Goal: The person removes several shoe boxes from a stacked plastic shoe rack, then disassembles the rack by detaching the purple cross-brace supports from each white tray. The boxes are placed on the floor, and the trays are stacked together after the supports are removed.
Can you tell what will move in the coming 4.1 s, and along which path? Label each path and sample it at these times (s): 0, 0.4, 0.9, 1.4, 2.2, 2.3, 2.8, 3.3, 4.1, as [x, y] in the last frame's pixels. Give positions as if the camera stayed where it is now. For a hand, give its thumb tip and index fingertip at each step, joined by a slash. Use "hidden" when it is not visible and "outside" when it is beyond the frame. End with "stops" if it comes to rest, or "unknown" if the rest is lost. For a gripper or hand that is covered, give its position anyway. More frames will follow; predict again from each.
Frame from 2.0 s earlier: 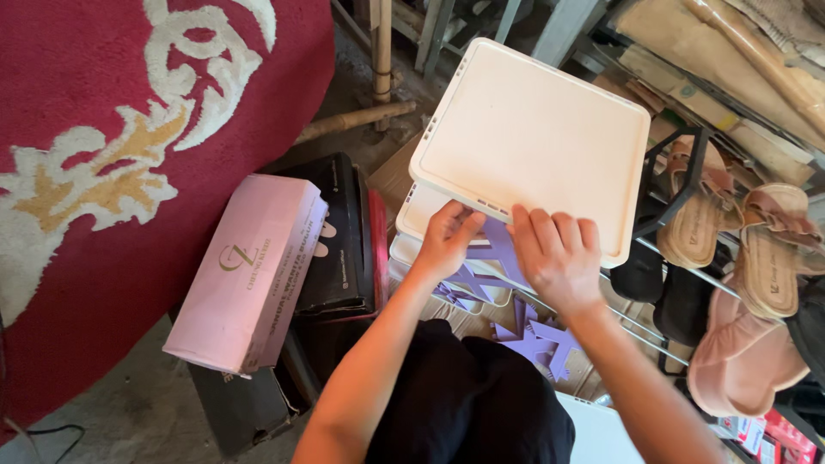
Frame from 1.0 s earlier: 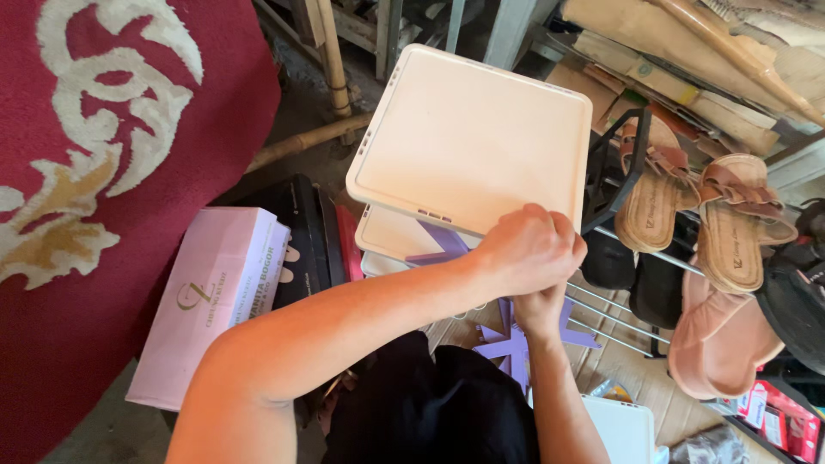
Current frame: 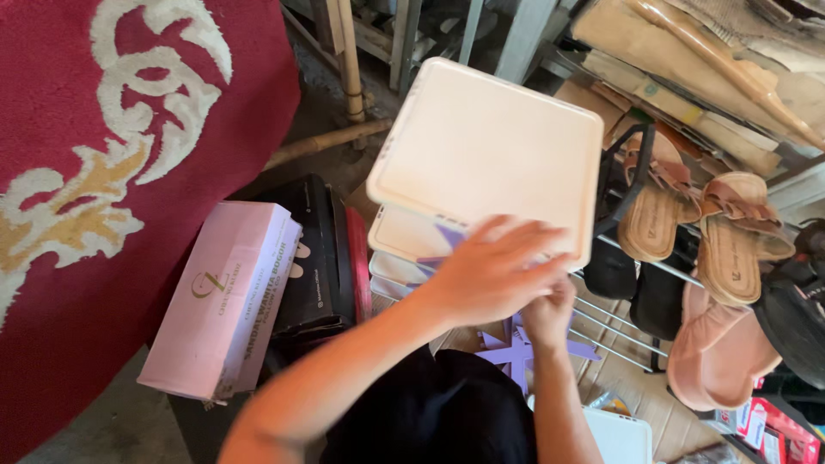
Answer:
white square plastic tray: [490, 159] [495, 154] [497, 156] [501, 158] [492, 156] [490, 148] [491, 168] [489, 169] [527, 154]
white and purple tiered shoe rack: [412, 253] [412, 253] [412, 253] [412, 253] [412, 253] [412, 253] [430, 267] [437, 270] [471, 255]
purple cross brace: [454, 247] [473, 257] [484, 258] [497, 273] [483, 264] [480, 258] [478, 273] [475, 273] [427, 163]
left hand: [531, 283]/[537, 264] [451, 227]/[461, 211] [470, 238]/[474, 235] [462, 245]/[466, 250] [494, 288]/[489, 269] [492, 279]/[490, 261] [469, 285]/[462, 271] [425, 274]/[419, 275] [407, 237]/[388, 205]
right hand: [534, 273]/[536, 266] [502, 258]/[504, 235] [489, 244]/[486, 214] [445, 220]/[425, 188] [575, 256]/[549, 211] [584, 239]/[559, 200] [571, 284]/[573, 226] [537, 251]/[520, 242] [535, 280]/[532, 282]

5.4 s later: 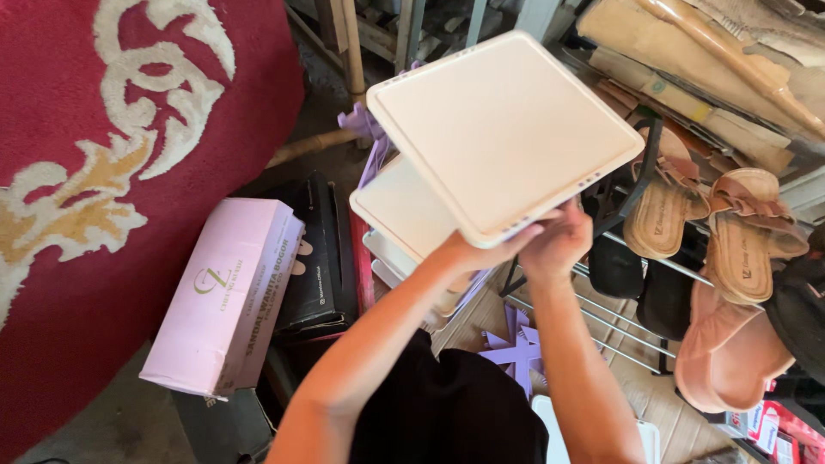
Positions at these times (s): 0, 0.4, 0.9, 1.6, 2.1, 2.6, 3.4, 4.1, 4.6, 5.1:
white square plastic tray: [505, 133] [479, 213] [464, 209] [478, 219] [479, 214] [481, 216] [473, 209] [481, 223] [497, 228] [502, 230]
white and purple tiered shoe rack: [419, 236] [444, 313] [357, 308] stops
purple cross brace: [370, 139] [422, 132] [390, 158] stops
purple cross brace: [496, 258] [471, 314] [448, 310] [490, 314] [494, 313] [482, 314] [485, 316] [466, 335] stops
left hand: [535, 229]/[549, 216] [464, 323]/[461, 303] [455, 309]/[460, 304] [464, 319]/[464, 300] [463, 316]/[464, 295] [476, 325]/[476, 307] [470, 325]/[470, 308] [434, 334]/[440, 325] [445, 340]/[449, 331] [444, 331]/[450, 314]
right hand: [573, 211]/[550, 182] [501, 309]/[491, 297] [453, 305]/[425, 273] [399, 313]/[365, 284] [400, 313]/[375, 283] [590, 300]/[604, 254] [587, 278]/[574, 253] [473, 337]/[461, 343] [501, 323]/[487, 355] [400, 347]/[382, 321]

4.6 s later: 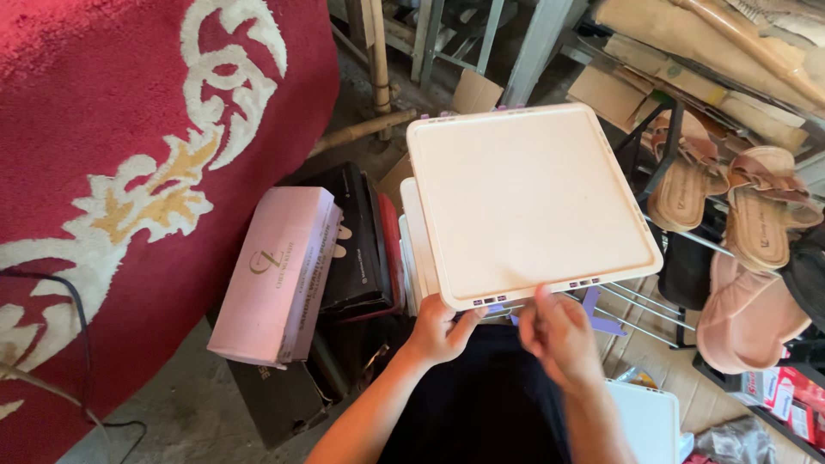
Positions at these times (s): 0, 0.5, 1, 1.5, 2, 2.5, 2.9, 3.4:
white square plastic tray: [528, 201] [534, 202] [533, 205] [531, 209] [520, 198] [493, 176] [519, 195] [512, 187]
left hand: [483, 308]/[487, 299] [478, 304]/[482, 288] [481, 304]/[482, 291] [484, 304]/[484, 287] [476, 300]/[478, 291] [470, 301]/[475, 294] [475, 292]/[484, 266] [503, 275]/[515, 222]
right hand: [536, 289]/[523, 320] [448, 309]/[430, 285] [454, 314]/[444, 300] [459, 315]/[445, 306] [482, 286]/[424, 285] [496, 258]/[436, 238] [621, 255]/[649, 227] [619, 226]/[601, 221]

